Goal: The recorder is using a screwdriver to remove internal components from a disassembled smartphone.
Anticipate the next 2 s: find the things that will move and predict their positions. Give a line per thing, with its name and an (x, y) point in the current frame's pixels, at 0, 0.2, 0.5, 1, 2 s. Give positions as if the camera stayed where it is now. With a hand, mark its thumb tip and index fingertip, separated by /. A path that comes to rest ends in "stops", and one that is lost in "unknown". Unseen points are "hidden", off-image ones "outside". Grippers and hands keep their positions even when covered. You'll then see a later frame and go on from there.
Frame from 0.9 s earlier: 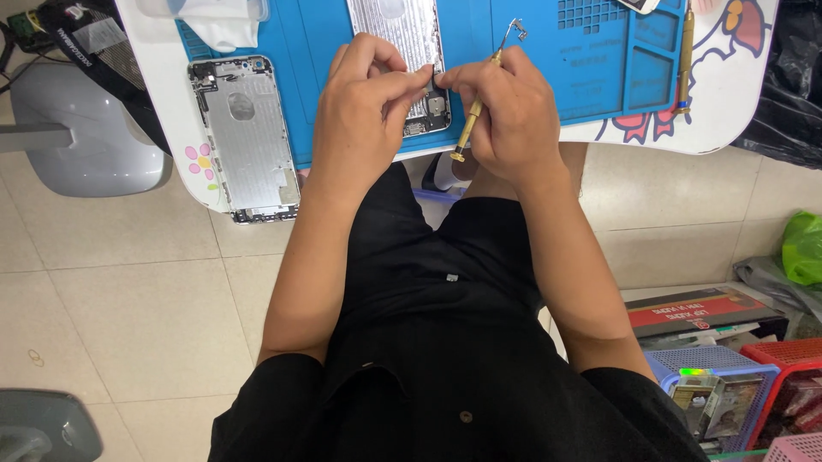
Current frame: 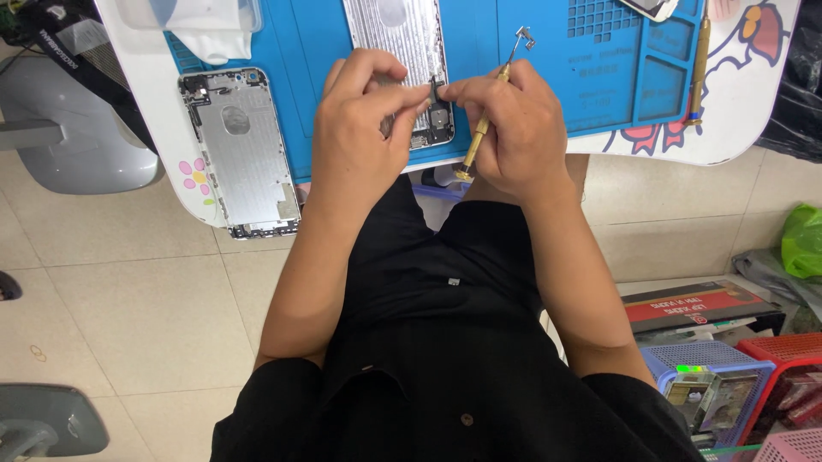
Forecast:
gold precision screwdriver: (487, 117) (489, 116) (561, 74) (538, 71) (520, 82)
left hand: (425, 105)/(428, 90) (424, 103)/(426, 90) (427, 102)/(430, 87) (415, 105)/(426, 76) (416, 103)/(423, 63)
right hand: (476, 112)/(464, 103) (474, 105)/(461, 92) (541, 68)/(503, 64) (481, 58)/(489, 58) (465, 80)/(476, 77)

